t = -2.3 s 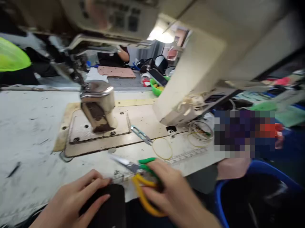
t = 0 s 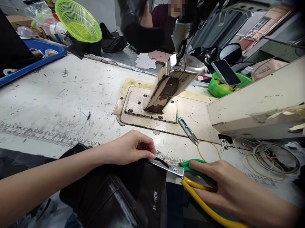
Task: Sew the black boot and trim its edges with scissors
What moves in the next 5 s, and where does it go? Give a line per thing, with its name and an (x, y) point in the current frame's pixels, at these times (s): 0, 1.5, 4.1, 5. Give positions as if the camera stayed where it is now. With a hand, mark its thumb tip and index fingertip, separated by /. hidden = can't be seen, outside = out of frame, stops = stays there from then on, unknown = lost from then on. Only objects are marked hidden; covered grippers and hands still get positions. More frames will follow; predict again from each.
green and yellow handled scissors: hidden (148, 165) (240, 128) (240, 128)
black leather boot upper: (123, 193) (119, 196) hidden (99, 95)
left hand: (155, 158)/(153, 161) (148, 117)/(145, 119) (98, 78)/(98, 62) outside/(15, 46)

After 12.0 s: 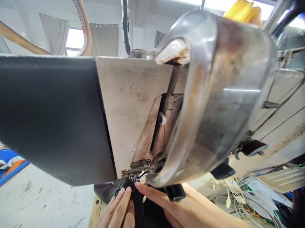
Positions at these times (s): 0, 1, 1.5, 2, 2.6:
black leather boot upper: (142, 209) (145, 210) (146, 211) (144, 212) (133, 213)

